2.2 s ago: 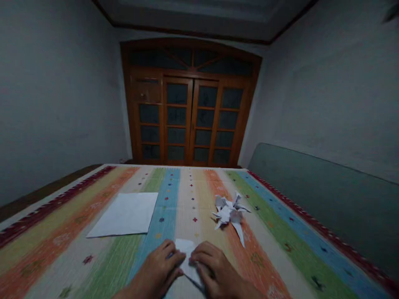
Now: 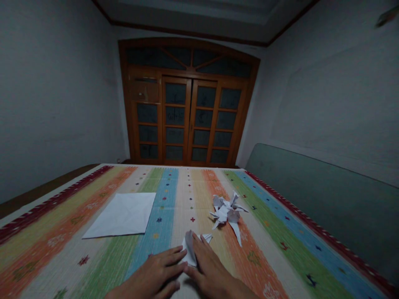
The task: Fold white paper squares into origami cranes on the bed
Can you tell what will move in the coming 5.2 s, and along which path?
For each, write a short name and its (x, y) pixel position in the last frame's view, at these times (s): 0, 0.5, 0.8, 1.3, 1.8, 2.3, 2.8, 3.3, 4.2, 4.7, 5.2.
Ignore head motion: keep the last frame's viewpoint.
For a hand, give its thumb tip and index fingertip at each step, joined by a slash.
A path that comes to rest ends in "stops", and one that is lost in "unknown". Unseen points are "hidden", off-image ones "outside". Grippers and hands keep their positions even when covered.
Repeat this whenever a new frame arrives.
left hand: (176, 286)/(191, 269) (177, 267)/(185, 243) (183, 296)/(189, 246) (183, 290)/(193, 254) (183, 277)/(193, 256) (184, 266)/(194, 254) (178, 261)/(192, 254) (179, 258)/(189, 249) (173, 243)/(178, 235) (177, 252)/(185, 252) (177, 254)/(185, 252)
right hand: (184, 271)/(187, 238) (182, 291)/(181, 244) (185, 282)/(182, 244) (195, 264)/(193, 234) (202, 258)/(195, 237) (200, 256)/(194, 241) (203, 253)/(193, 249) (202, 255)/(193, 253) (207, 236)/(204, 238) (208, 239)/(203, 237) (208, 236)/(204, 238)

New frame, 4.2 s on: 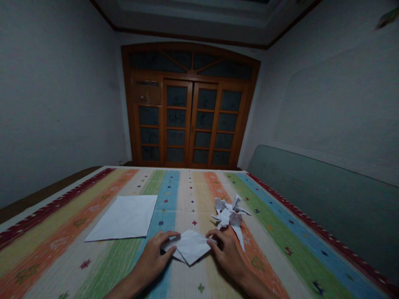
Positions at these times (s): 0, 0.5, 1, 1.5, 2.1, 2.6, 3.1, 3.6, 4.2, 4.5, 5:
left hand: (174, 248)/(180, 239) (179, 257)/(186, 257) (179, 258)/(187, 257) (179, 258)/(187, 256) (181, 260)/(193, 255) (162, 241)/(172, 228) (186, 284)/(191, 244) (180, 270)/(192, 252) (179, 257)/(185, 256) (178, 258)/(183, 261) (177, 262)/(185, 266)
right hand: (209, 241)/(206, 242) (210, 243)/(205, 241) (210, 240)/(206, 242) (213, 235)/(212, 227) (201, 247)/(200, 226) (193, 281)/(188, 245) (195, 275)/(192, 242) (200, 267)/(196, 239) (198, 269)/(196, 266) (198, 258)/(198, 264) (200, 258)/(195, 261)

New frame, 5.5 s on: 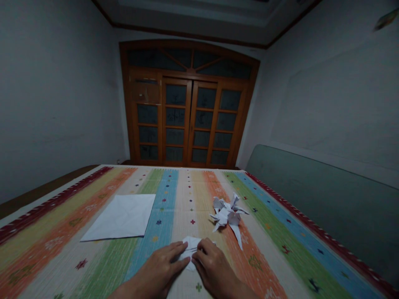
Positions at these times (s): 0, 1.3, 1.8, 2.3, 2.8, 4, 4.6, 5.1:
partly folded white origami paper: (190, 252) (186, 253) (186, 260) (187, 266) (186, 268) (185, 260) (187, 260) (188, 264)
left hand: (173, 273)/(192, 261) (168, 258)/(172, 263) (174, 252)/(181, 244) (175, 253)/(180, 256) (177, 252)/(181, 258) (172, 265)/(182, 263) (175, 269)/(182, 274) (175, 271)/(188, 268)
right hand: (196, 259)/(193, 262) (195, 257)/(195, 259) (197, 263)/(192, 252) (197, 262)/(190, 251) (195, 263)/(187, 267) (197, 275)/(186, 265) (197, 262)/(192, 264) (199, 267)/(188, 261)

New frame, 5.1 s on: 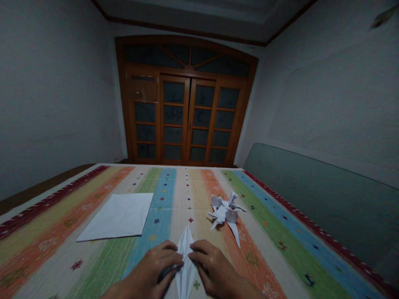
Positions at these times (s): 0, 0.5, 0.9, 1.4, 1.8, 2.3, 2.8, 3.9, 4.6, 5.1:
partly folded white origami paper: (186, 262) (184, 264) (184, 265) (185, 264) (185, 269) (184, 273) (183, 271) (182, 268) (183, 265) (183, 262)
left hand: (172, 270)/(186, 267) (175, 265)/(185, 269) (169, 267)/(185, 265) (175, 265)/(188, 267) (176, 267)/(186, 276) (182, 273)/(183, 274) (182, 265)/(181, 270) (180, 262)/(185, 263) (181, 258)/(183, 264) (179, 251)/(179, 255)
right hand: (197, 265)/(186, 259) (196, 276)/(186, 261) (202, 279)/(184, 260) (195, 267)/(184, 259) (190, 272)/(183, 266) (191, 275)/(179, 266) (189, 273)/(183, 270) (194, 265)/(188, 260) (192, 263)/(189, 265) (198, 265)/(187, 252)

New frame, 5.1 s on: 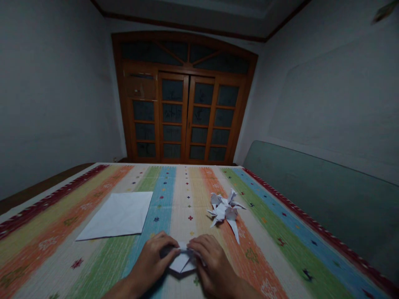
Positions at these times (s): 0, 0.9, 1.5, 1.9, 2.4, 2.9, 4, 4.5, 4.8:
partly folded white origami paper: (183, 259) (175, 264) (182, 261) (182, 265) (182, 265) (184, 265) (185, 264) (183, 262) (185, 259)
left hand: (179, 249)/(179, 253) (178, 243)/(180, 258) (176, 261)/(176, 260) (177, 261)/(177, 263) (175, 253)/(185, 254) (178, 263)/(183, 265) (177, 259)/(182, 267) unknown
right hand: (198, 262)/(187, 250) (195, 261)/(190, 259) (196, 265)/(191, 258) (192, 269)/(189, 261) (194, 257)/(185, 258) (193, 260)/(187, 260) (194, 259)/(187, 257) (191, 269)/(187, 268) (191, 261)/(190, 262)

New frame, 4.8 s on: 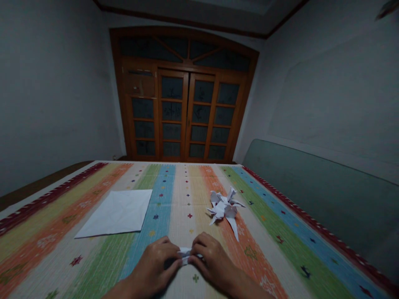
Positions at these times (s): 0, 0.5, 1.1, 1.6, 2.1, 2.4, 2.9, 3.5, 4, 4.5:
partly folded white origami paper: (185, 256) (187, 255) (187, 254) (187, 253) (187, 255) (187, 255) (188, 254) (187, 254) (187, 252) (178, 262)
left hand: (180, 260)/(184, 266) (179, 261)/(188, 264) (182, 261)/(187, 266) (177, 258)/(185, 260) (176, 269)/(187, 266) (176, 271)/(189, 265) (174, 277)/(192, 265) (176, 284)/(193, 263) (176, 271)/(187, 265) (170, 267)/(188, 269)
right hand: (190, 258)/(190, 259) (198, 255)/(195, 252) (201, 255)/(197, 258) (198, 257)/(196, 259) (203, 260)/(197, 263) (208, 258)/(198, 260) (206, 258)/(198, 254) (202, 255)/(200, 251) (202, 246)/(196, 247) (189, 280)/(181, 268)

